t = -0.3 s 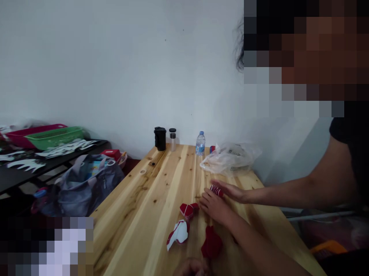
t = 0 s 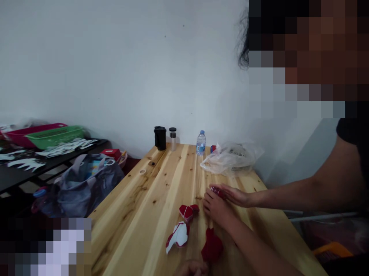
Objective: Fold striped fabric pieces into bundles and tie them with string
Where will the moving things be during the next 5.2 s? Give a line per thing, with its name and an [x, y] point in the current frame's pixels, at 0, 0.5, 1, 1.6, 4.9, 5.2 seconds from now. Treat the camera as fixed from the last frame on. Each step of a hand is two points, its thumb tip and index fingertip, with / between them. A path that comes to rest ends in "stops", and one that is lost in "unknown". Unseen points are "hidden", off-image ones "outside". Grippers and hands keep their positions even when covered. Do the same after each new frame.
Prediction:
left hand: [212, 195]/[208, 191] [217, 196]/[212, 196] [217, 198]/[210, 194] [212, 199]/[207, 193] [208, 261]/[217, 250] [212, 274]/[219, 251]
right hand: [221, 185]/[219, 185] [225, 187]/[219, 182] [225, 200]/[220, 189] [215, 198]/[211, 194] [215, 253]/[218, 252] [215, 265]/[215, 258]

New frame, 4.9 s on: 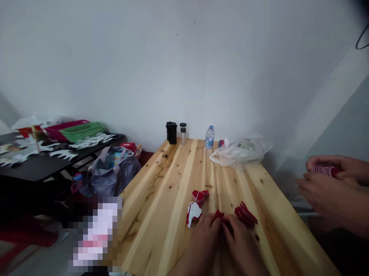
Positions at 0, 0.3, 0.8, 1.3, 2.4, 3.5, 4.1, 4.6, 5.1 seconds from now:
red fabric stack: [219, 217] [221, 221] [220, 221] [223, 226] [219, 227] stops
left hand: [218, 231]/[225, 225] [221, 240]/[227, 225] [217, 236]/[225, 229] [221, 237]/[223, 234] [219, 240]/[218, 218] [216, 237]/[215, 229] [215, 233]/[215, 228] stops
right hand: [224, 225]/[226, 224] [224, 234]/[224, 229] [227, 238]/[223, 230] [231, 234]/[227, 222] [229, 234]/[220, 216] [223, 233]/[223, 226] [255, 220]/[250, 211] [252, 217]/[247, 211] [245, 222]/[247, 211]

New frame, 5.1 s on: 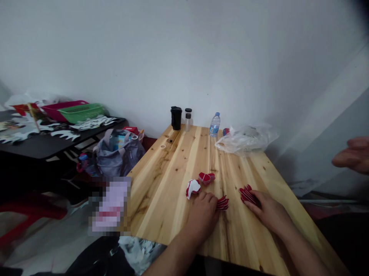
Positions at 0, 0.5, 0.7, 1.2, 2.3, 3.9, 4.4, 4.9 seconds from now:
red striped fabric stack: [248, 196] [249, 194] [249, 194] [254, 191] [248, 204] [251, 223] [249, 225] [248, 228]
left hand: [220, 210]/[219, 207] [219, 210]/[218, 207] [220, 210]/[218, 207] [222, 208]/[217, 209] [226, 220]/[222, 200] [244, 233]/[250, 221] [244, 234]/[246, 213] [245, 232]/[244, 222]
right hand: [248, 201]/[249, 193] [250, 199]/[249, 192] [252, 200]/[249, 192] [253, 196]/[253, 187] [254, 210]/[248, 199] [254, 232]/[248, 220] unknown

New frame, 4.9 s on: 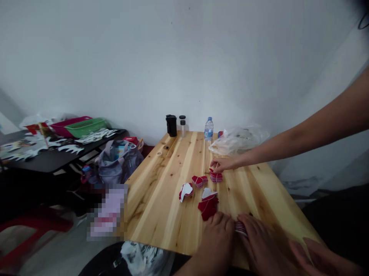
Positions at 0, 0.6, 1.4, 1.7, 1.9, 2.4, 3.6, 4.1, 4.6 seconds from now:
red striped fabric stack: [241, 228] [231, 227] [242, 188] [240, 195] stops
left hand: [235, 232]/[235, 222] [225, 227]/[223, 228] [193, 199]/[198, 192] [201, 202]/[207, 194] [195, 199]/[200, 193] [188, 204]/[195, 196] [181, 212]/[190, 200] [184, 210]/[191, 199] [185, 211]/[191, 200]

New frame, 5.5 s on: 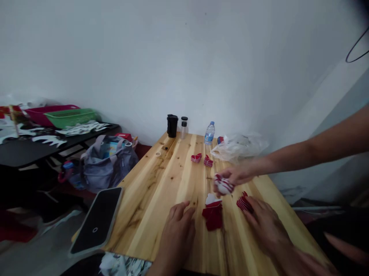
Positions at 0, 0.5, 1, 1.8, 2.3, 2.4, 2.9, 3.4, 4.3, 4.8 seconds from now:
white-backed red fabric piece: [212, 199] [212, 199] [213, 198] [209, 191] [206, 184] [207, 183] [208, 186] [213, 195] [225, 209] [205, 220]
left hand: [189, 221]/[197, 210] [203, 215]/[209, 207] [210, 197]/[210, 200] [202, 188]/[203, 189] [198, 185]/[198, 186] [196, 184]/[196, 185] [205, 186]/[204, 188] [217, 197]/[214, 191] [202, 211]/[207, 204] [201, 211]/[206, 206]

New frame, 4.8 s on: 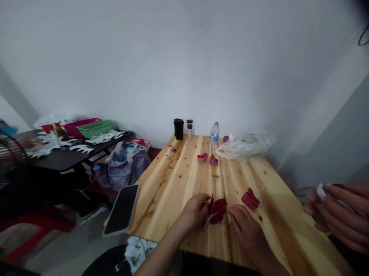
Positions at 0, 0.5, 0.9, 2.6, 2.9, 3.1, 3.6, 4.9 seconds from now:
red fabric stack: [218, 211] [218, 212] [218, 208] [218, 195] stops
white-topped fabric bundle: [332, 194] [332, 194] [332, 194] [332, 194] [296, 208] [275, 216] [251, 211] [216, 197]
white-backed red fabric piece: [211, 213] [212, 230] [218, 231] hidden hidden hidden hidden hidden
left hand: [207, 205]/[211, 201] [211, 208]/[214, 198] [210, 200]/[215, 194] [217, 205]/[219, 192] [216, 198]/[217, 183] [213, 197]/[215, 188] [226, 217]/[230, 208] [205, 213]/[212, 213]
right hand: [235, 216]/[228, 214] [220, 230]/[223, 221] [225, 229]/[225, 226] [243, 196]/[236, 202] unknown

